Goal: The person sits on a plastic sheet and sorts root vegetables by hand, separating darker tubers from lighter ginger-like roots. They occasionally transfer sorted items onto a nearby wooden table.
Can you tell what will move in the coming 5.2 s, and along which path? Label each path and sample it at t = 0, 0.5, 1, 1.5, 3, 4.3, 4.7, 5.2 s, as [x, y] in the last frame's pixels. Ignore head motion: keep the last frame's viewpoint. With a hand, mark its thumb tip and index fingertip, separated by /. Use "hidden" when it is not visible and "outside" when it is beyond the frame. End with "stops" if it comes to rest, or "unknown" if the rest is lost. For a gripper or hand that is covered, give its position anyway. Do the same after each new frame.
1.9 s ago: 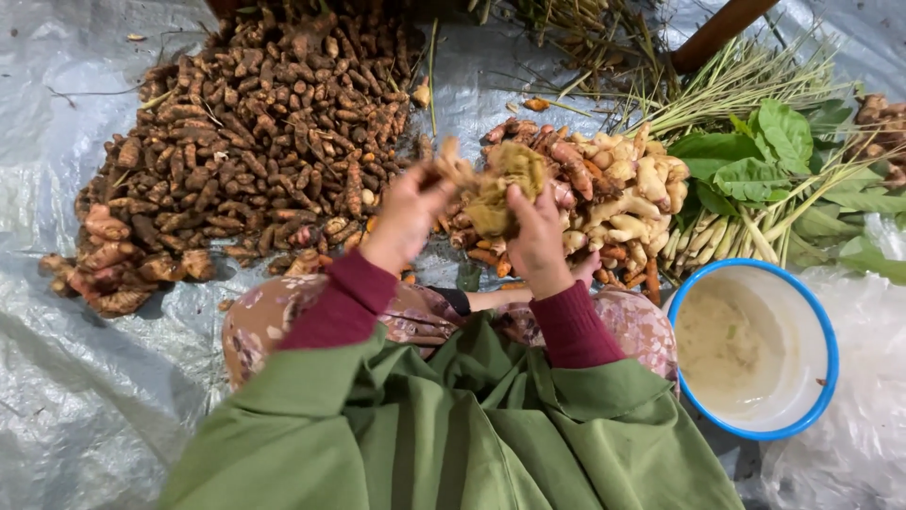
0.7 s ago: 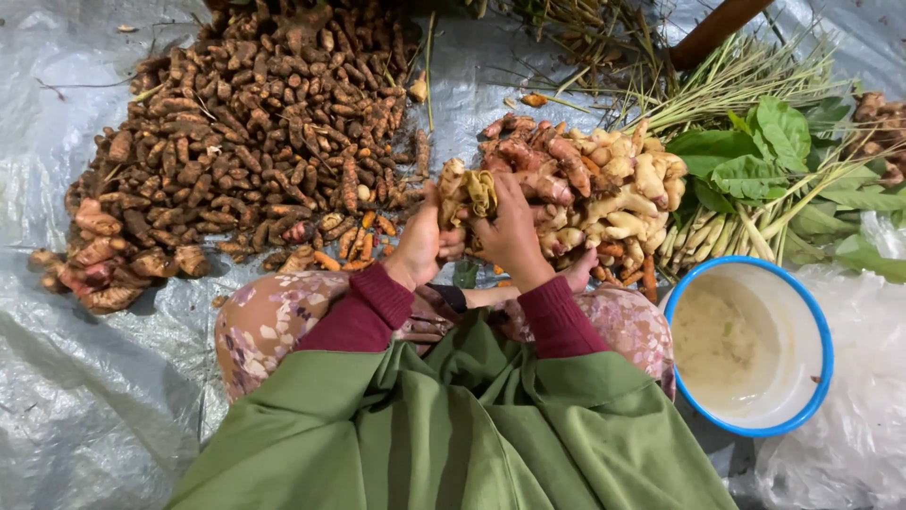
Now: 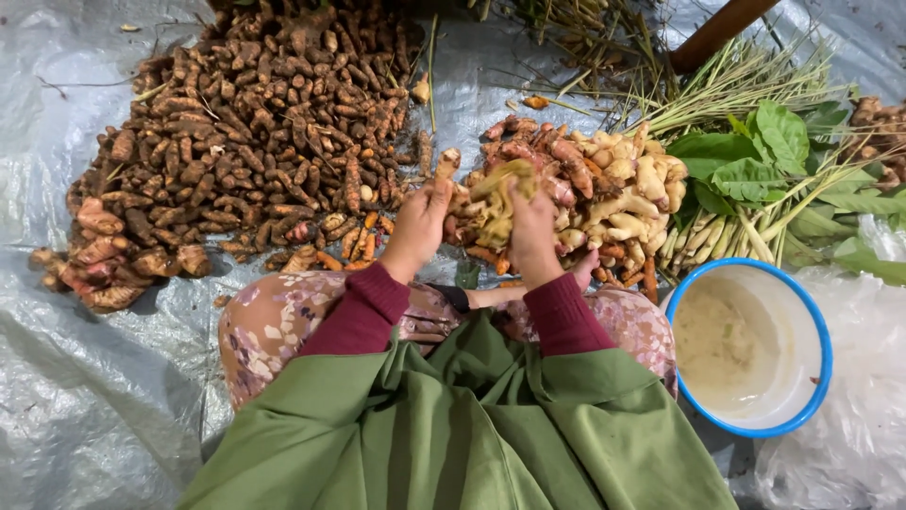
yellow-green wiping cloth: [500, 198] [482, 196] [494, 208] [466, 233] [462, 223] [490, 243] [584, 217] [613, 211]
pale knobby ginger piece: [447, 173] [437, 169] [427, 164] [448, 194] [432, 189] [452, 191] [564, 148] [629, 143]
left hand: [441, 181]/[452, 212] [474, 214]/[456, 250] [434, 176]/[448, 181] [456, 196]/[450, 155] [410, 176]/[433, 162] [441, 190]/[457, 179] [437, 185]/[452, 173] [449, 194]/[462, 184]
right hand: [514, 172]/[508, 171] [477, 191]/[485, 187] [549, 170]/[532, 168] [458, 206]/[452, 182] [452, 213]/[453, 220] [480, 197]/[478, 206] [578, 165]/[586, 169] [616, 160]/[637, 167]

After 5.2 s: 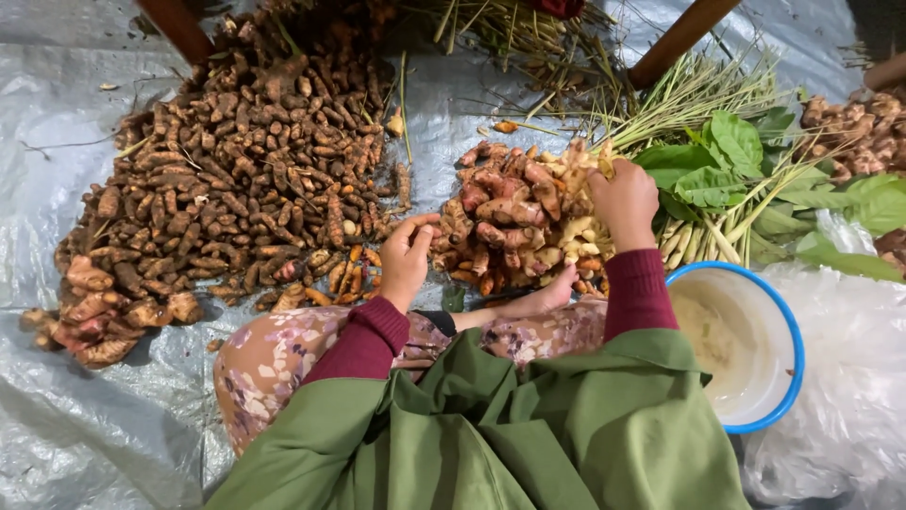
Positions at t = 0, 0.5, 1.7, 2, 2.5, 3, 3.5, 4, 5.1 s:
yellow-green wiping cloth: [586, 227] [588, 222] [585, 230] [582, 209] [438, 247] [429, 267] [422, 278] [423, 276] [449, 258]
left hand: [427, 229]/[438, 218] [464, 245]/[467, 215] [484, 267]/[493, 237] [468, 240]/[476, 224] [428, 234]/[428, 200] [389, 219]/[388, 230] [355, 226]/[331, 224] [334, 184]/[341, 187] [308, 199]/[290, 192]
right hand: [585, 179]/[605, 185] [561, 193]/[584, 192] [567, 201]/[579, 197] [604, 162]/[591, 153] [432, 250]/[438, 223] [431, 258]/[428, 251] [414, 269]/[415, 257] [432, 253]/[418, 241] [462, 232]/[452, 224]

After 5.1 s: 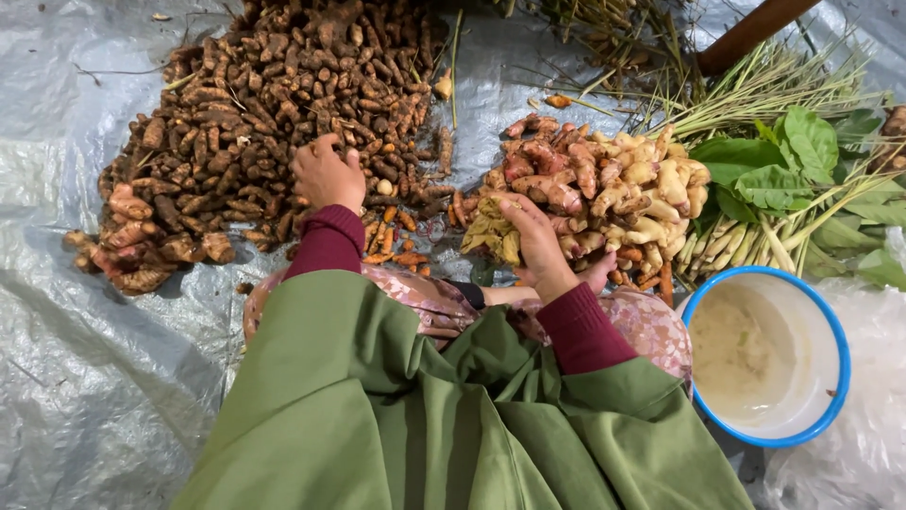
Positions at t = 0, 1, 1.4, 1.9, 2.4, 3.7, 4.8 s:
yellow-green wiping cloth: [491, 229] [511, 220] [511, 223] [505, 223] [516, 215] [534, 210] [516, 203]
small orange turmeric root: hidden hidden hidden hidden [409, 155] [516, 214] hidden
left hand: [352, 153]/[334, 144] [375, 178]/[372, 176] [389, 223]/[392, 230] [410, 209]/[398, 192] [410, 162]/[416, 168] [500, 223]/[508, 204] [494, 207]/[497, 191]
right hand: [509, 203]/[499, 194] [533, 193]/[523, 182] [539, 195]/[528, 185] [533, 195]/[523, 187] [539, 188]/[529, 179] [552, 184]/[546, 181] [497, 204]/[512, 175]

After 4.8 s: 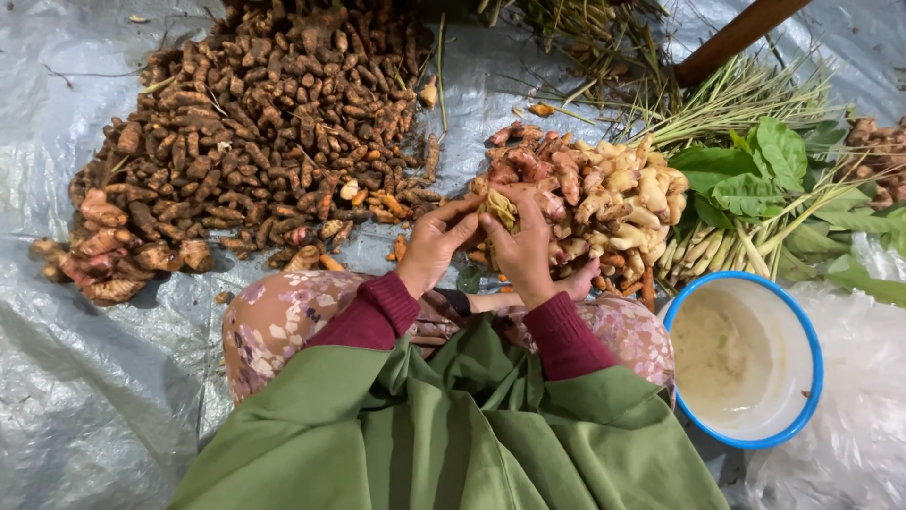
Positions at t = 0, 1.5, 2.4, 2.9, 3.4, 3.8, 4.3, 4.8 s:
yellow-green wiping cloth: [500, 210] [504, 226] [503, 231] [516, 216] [494, 216] [493, 230] [497, 221] [496, 222]
left hand: [478, 214]/[480, 198] [472, 208]/[481, 184] [475, 216]/[483, 198] [483, 221]/[493, 195] [465, 208]/[477, 207] [481, 210]/[483, 198] [471, 231]/[477, 183] [462, 232]/[467, 181]
right hand: [481, 211]/[495, 182] [551, 188]/[528, 197] [530, 201]/[517, 203] [539, 182]/[526, 188] [480, 211]/[484, 199] [496, 206]/[491, 217] [482, 207]/[487, 194] [484, 206]/[496, 201]

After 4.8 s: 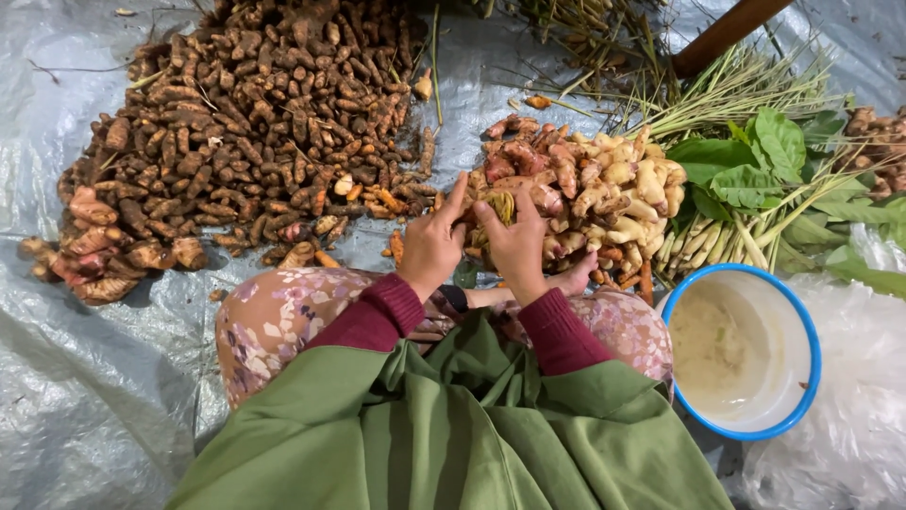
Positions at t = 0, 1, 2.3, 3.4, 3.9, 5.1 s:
yellow-green wiping cloth: [493, 215] [546, 214] [475, 218] [467, 259] stops
bunch of pink galangal roots: [539, 171] [539, 171] [539, 171] [539, 171] [552, 157] outside
left hand: [458, 226]/[463, 174] [466, 266]/[465, 269] [467, 230]/[466, 236] [454, 231]/[448, 232] [543, 216]/[553, 176] outside
right hand: [481, 199]/[493, 195] [596, 165]/[585, 182] [461, 207]/[466, 194] [577, 186]/[573, 138] [579, 173]/[582, 151] outside

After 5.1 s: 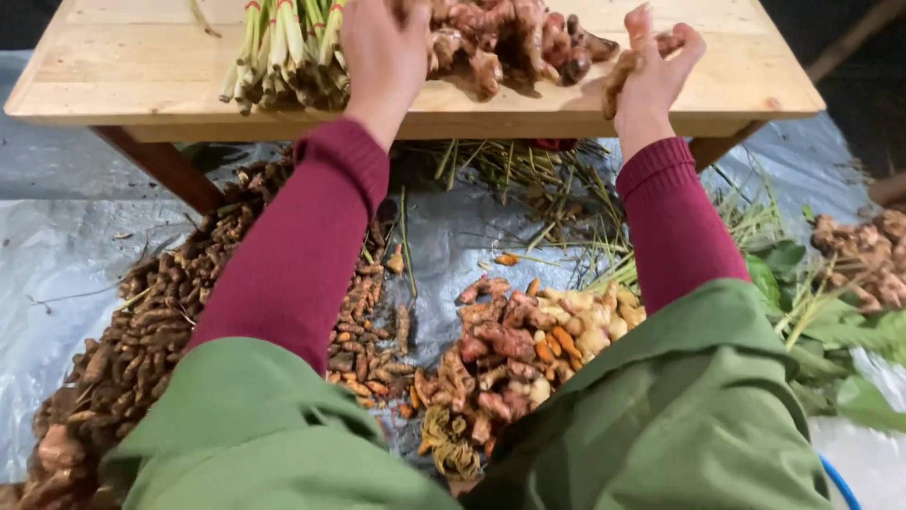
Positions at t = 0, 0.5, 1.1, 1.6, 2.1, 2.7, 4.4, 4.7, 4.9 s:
bunch of pink galangal roots: [503, 35] [527, 59] [558, 89] hidden hidden hidden hidden hidden hidden
handful of reddish galangal roots: [495, 340] [495, 340] [495, 340] [516, 337] [505, 339] [465, 320] hidden hidden [535, 72]

